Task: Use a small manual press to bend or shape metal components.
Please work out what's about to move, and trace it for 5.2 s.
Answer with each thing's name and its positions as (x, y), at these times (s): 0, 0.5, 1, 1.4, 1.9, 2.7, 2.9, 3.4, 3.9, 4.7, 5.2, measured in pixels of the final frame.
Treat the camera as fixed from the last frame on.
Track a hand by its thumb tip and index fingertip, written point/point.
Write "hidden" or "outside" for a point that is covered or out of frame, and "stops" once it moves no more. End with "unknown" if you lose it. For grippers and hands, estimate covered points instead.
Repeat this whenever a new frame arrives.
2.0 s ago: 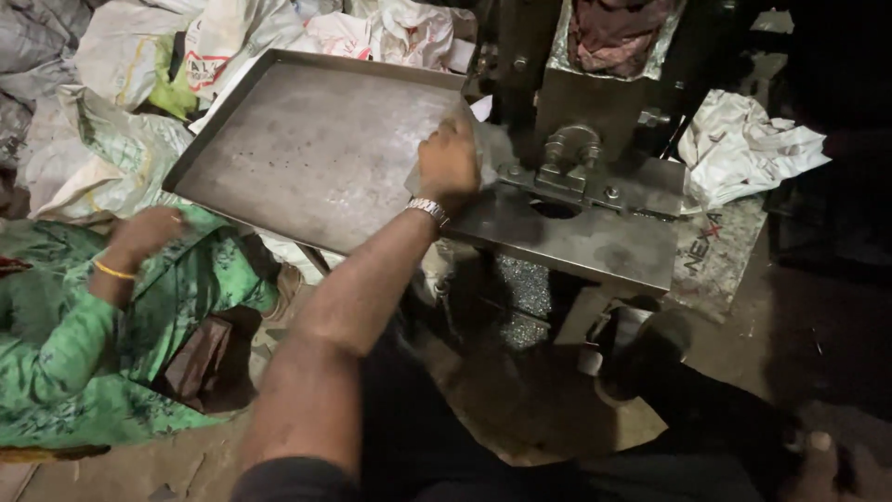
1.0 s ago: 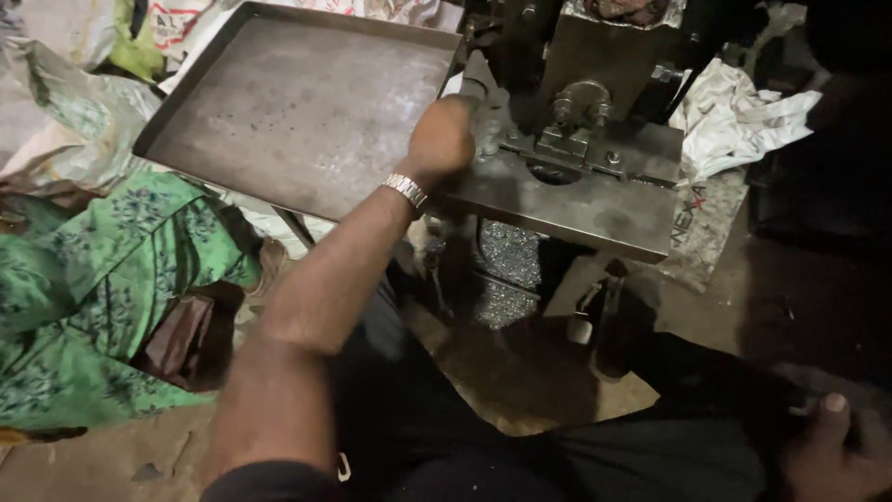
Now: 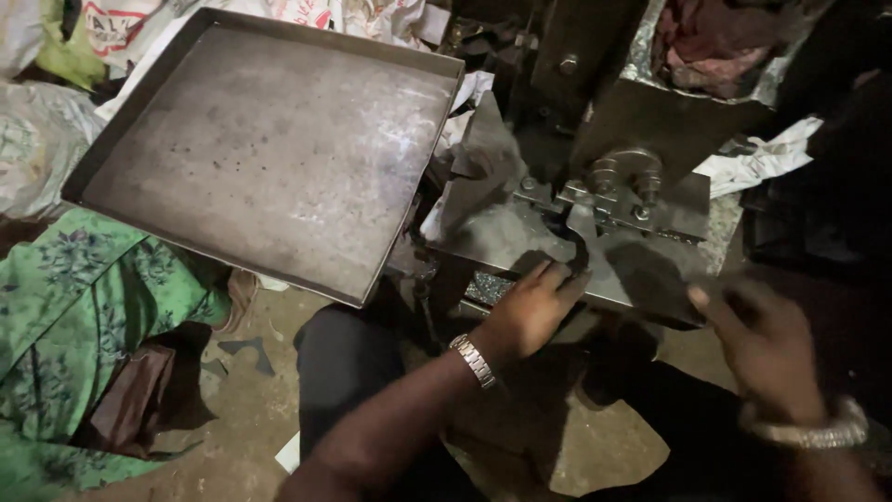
notched flat metal plate: (588, 244) (577, 216) (583, 277) (581, 239) (598, 245) (672, 247) (681, 239) (681, 239) (681, 239) (681, 239) hidden
notched flat metal plate: hidden hidden hidden hidden (551, 223) (585, 240) (585, 238) (588, 262) (582, 257) (591, 303) (671, 254)
left hand: (563, 306)/(586, 272) (572, 305)/(583, 271) (519, 240)/(517, 203) (478, 198)/(486, 166) (517, 267)/(532, 240) (568, 301)/(573, 270) (566, 301)/(571, 268) (568, 312)/(571, 268) (476, 198)/(483, 171) (542, 305)/(567, 276) (566, 300)/(572, 270)
right hand: (695, 297)/(702, 300) (605, 282)/(586, 249) (597, 293)/(593, 294) (599, 237)/(586, 263) (602, 241)/(589, 261) (695, 230)/(710, 231) (688, 228)/(703, 224) (591, 304)/(583, 275) (595, 237)/(587, 262) (624, 272)/(619, 270) (700, 231)/(710, 225)

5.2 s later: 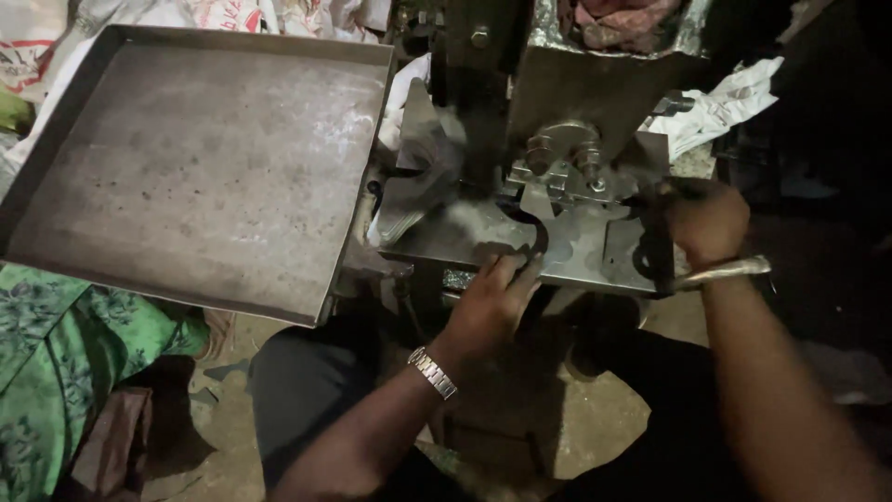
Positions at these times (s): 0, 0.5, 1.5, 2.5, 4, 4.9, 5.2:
notched flat metal plate: (548, 227) (546, 235) (547, 247) (645, 235) (642, 213) stops
notched flat metal plate: hidden hidden hidden (549, 230) (540, 272) (543, 254) (567, 294)
notched flat metal plate: hidden hidden hidden hidden hidden (501, 234) (541, 242)
left hand: (537, 289)/(538, 257) (535, 290)/(540, 258) (415, 199)/(422, 169) (524, 290)/(537, 255) (418, 200)/(414, 172) (470, 287)/(483, 252) (513, 297)/(530, 265)
right hand: (671, 195)/(680, 187) (588, 276)/(575, 231) (561, 219)/(549, 244) (675, 230)/(678, 234) (555, 256)/(551, 266) (559, 223)/(559, 250) (592, 252)/(592, 257)

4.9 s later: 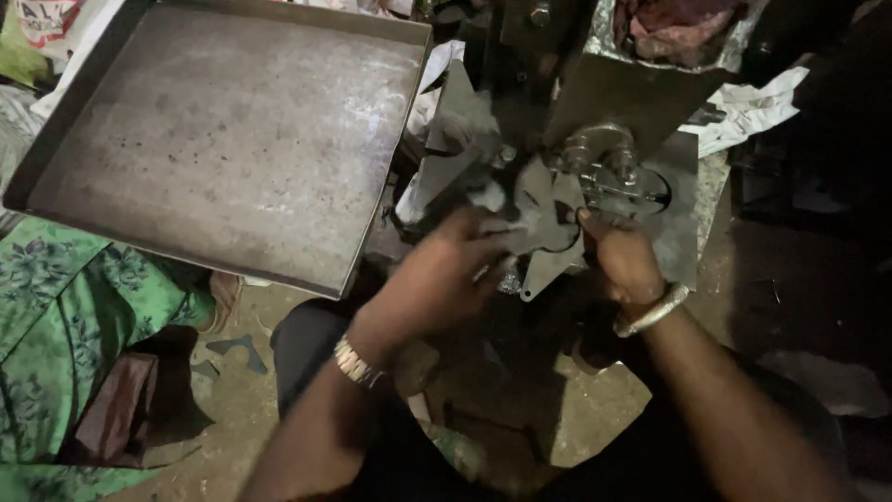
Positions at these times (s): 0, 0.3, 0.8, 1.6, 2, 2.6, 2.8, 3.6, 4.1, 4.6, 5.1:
notched flat metal plate: (569, 240) (590, 280) (661, 219) (683, 198) (683, 198) (683, 198) (683, 198) hidden hidden hidden hidden
notched flat metal plate: (537, 212) (571, 226) (578, 218) (575, 249) (578, 241) (576, 244) (591, 250) (680, 201) stops
notched flat metal plate: hidden hidden hidden hidden hidden (508, 166) (574, 232) (579, 215) (575, 215) (575, 244) (570, 236)
left hand: (501, 263)/(517, 230) (539, 279)/(558, 247) (561, 279)/(569, 245) (571, 298)/(572, 258) (455, 192)/(458, 146) (488, 232)/(500, 208) (529, 284)/(544, 254) (559, 280)/(566, 245) (562, 286)/(569, 258) (452, 190)/(461, 153) (458, 170)/(460, 146)
right hand: (586, 211)/(583, 238) (618, 240)/(615, 247) (690, 196)/(705, 203) (585, 283)/(581, 255) (590, 217)/(582, 241) (590, 210)/(581, 223) (601, 228)/(593, 247) (693, 195)/(720, 179) (578, 275)/(566, 232) (587, 226)/(572, 245) (581, 212)/(565, 237)

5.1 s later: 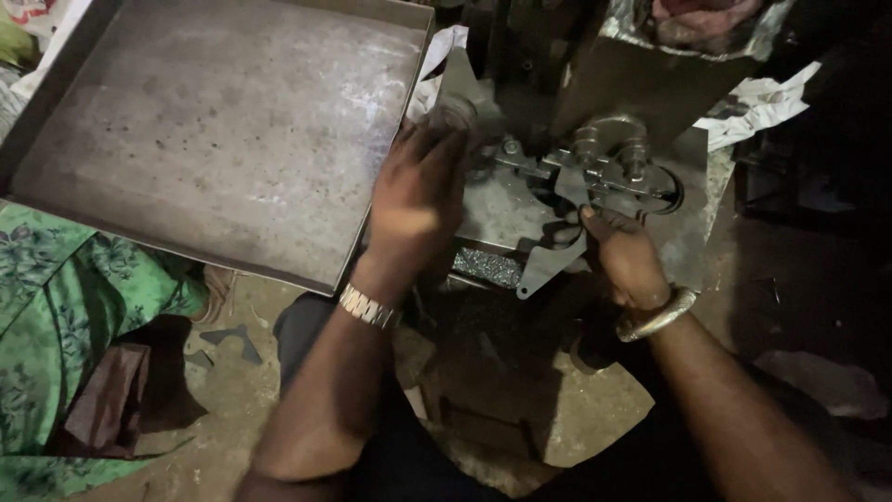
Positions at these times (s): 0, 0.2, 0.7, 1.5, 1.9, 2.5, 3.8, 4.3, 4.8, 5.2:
notched flat metal plate: (574, 233) (577, 246) (679, 236) (690, 201) (690, 201) (690, 201) hidden hidden hidden hidden
notched flat metal plate: hidden (557, 207) (586, 215) (581, 215) (572, 272) (572, 233) (692, 205) stops
notched flat metal plate: hidden hidden hidden hidden hidden hidden (578, 217) (575, 223) (570, 248) (569, 236)
left hand: (462, 162)/(464, 137) (509, 245)/(518, 223) (562, 277)/(572, 245) (561, 280)/(570, 250) (539, 264)/(540, 197) (451, 166)/(458, 139) (558, 281)/(564, 245) (560, 299)/(568, 265) (455, 188)/(459, 149) (456, 169)/(460, 142)
right hand: (587, 208)/(569, 234) (593, 216)/(584, 240) (717, 234)/(710, 226) (589, 275)/(577, 223) (595, 287)/(592, 283) (588, 209)/(572, 234) (696, 191)/(722, 189) (579, 281)/(570, 245) (588, 224)/(571, 245) (584, 212)/(573, 238)

